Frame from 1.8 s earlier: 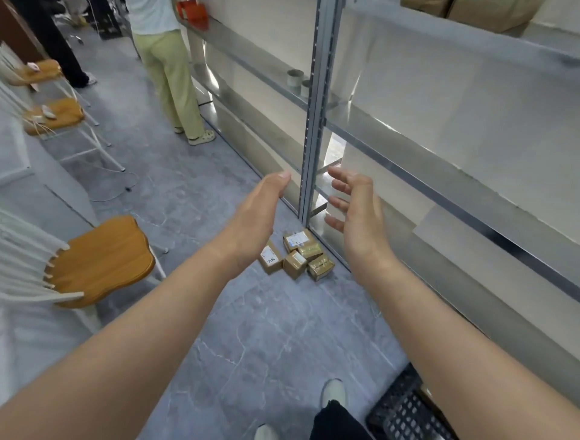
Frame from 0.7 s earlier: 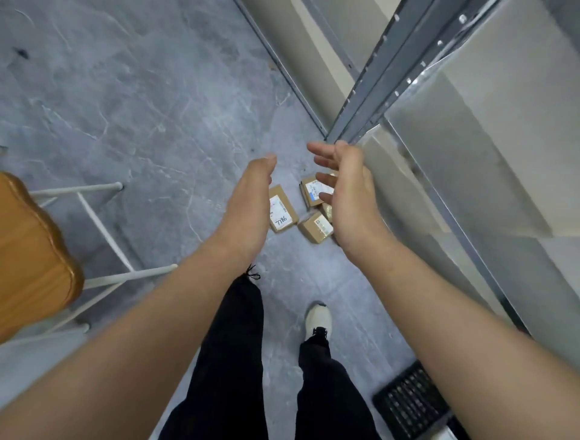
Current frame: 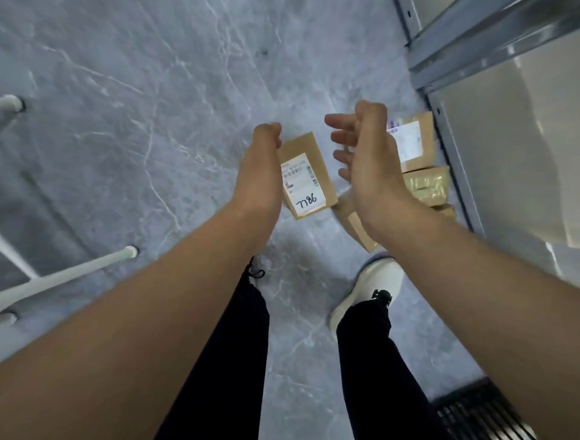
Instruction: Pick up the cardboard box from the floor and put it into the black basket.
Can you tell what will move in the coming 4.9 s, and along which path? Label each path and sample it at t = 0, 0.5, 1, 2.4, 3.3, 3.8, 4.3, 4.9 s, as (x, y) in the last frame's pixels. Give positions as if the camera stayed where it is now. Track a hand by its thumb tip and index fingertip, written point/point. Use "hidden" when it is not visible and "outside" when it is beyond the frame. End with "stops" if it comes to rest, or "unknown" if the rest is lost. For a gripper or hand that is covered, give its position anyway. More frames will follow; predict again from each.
cardboard box with white label marked 7786: (304, 177) (304, 177) (296, 169) hidden hidden hidden hidden hidden
left hand: (274, 127)/(293, 146) (270, 157)/(288, 170) (265, 153)/(293, 168) unknown
right hand: (356, 100)/(320, 119) (331, 148)/(315, 163) (324, 138)/(300, 155) unknown

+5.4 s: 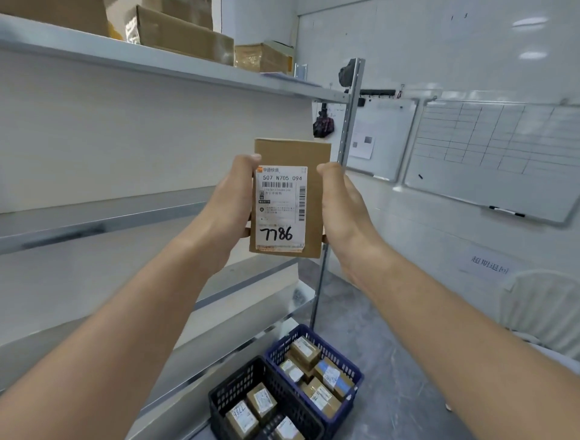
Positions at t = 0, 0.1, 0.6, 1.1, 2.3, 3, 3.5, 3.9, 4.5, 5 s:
cardboard box with white label marked 7786: (289, 198) (287, 197) (281, 191) (289, 209) (260, 361) (262, 427) outside outside outside outside
left hand: (252, 154)/(280, 179) (253, 159)/(279, 180) (258, 167)/(275, 178) (274, 194)/(287, 199) (242, 345)/(254, 346) (247, 407)/(257, 412) (253, 430)/(262, 431) outside/(265, 439) (257, 428)/(267, 426) (260, 389)/(268, 387)
right hand: (325, 163)/(301, 181) (318, 165)/(297, 183) (298, 170)/(287, 184) (300, 194)/(291, 204) (265, 342)/(260, 344) (267, 401)/(269, 410) (264, 422)/(264, 435) (266, 429)/outside (269, 427)/(265, 437) (266, 382)/(259, 389)

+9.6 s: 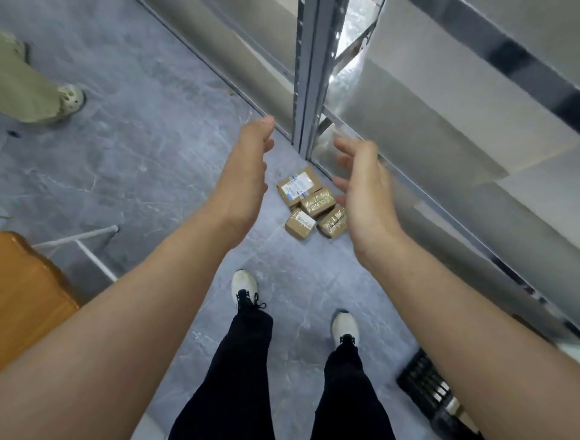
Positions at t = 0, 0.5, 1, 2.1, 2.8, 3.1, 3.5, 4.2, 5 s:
cardboard box with white-blue label and purple tape: (298, 187) (298, 187) (298, 187) (298, 184) (294, 171) (294, 161) (288, 130) outside hidden
left hand: (270, 121)/(273, 118) (259, 147)/(267, 150) (284, 151)/(292, 155) (282, 166)/(288, 173) (275, 155)/(285, 164) (273, 137)/(284, 149) (268, 94)/(282, 109) unknown
right hand: (352, 142)/(325, 153) (324, 166)/(308, 167) (322, 160)/(311, 164) (310, 168)/(307, 178) (309, 144)/(304, 142) (320, 144)/(307, 150) (318, 109)/(297, 113) outside unknown

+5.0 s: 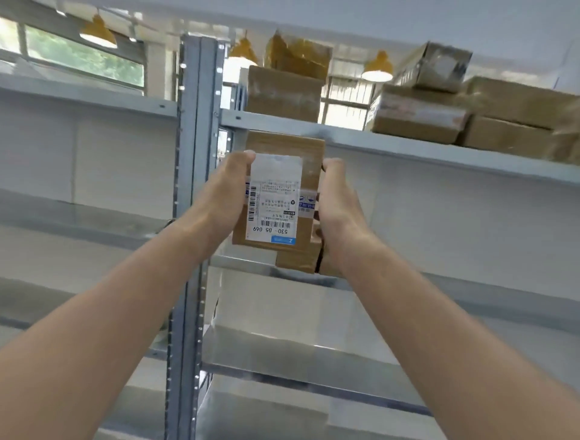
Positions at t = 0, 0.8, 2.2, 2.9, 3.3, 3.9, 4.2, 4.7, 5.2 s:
cardboard box with white-blue label and purple tape: (279, 191) (535, 196) outside outside outside outside outside outside outside
left hand: (250, 144)/(273, 171) (496, 143)/(513, 166) outside outside outside outside outside outside outside
right hand: (334, 162)/(305, 177) outside/(565, 175) outside outside outside outside outside outside outside

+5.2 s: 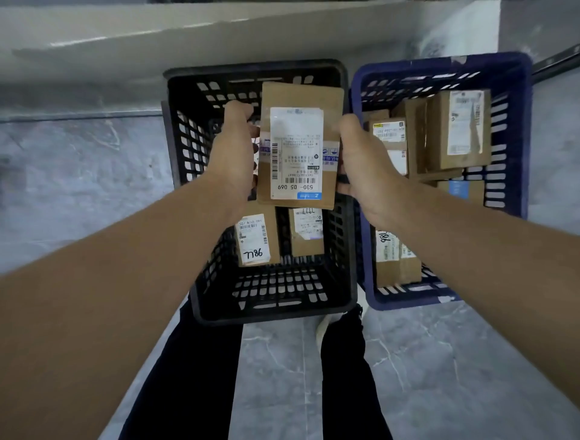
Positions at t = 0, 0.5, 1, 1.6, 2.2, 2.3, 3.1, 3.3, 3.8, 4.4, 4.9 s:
left hand: (245, 110)/(276, 127) (260, 126)/(282, 141) (269, 132)/(287, 141) (268, 86)/(302, 119) unknown
right hand: (340, 124)/(320, 143) (312, 128)/(310, 143) (306, 119)/(309, 132) (335, 69)/(313, 111) unknown

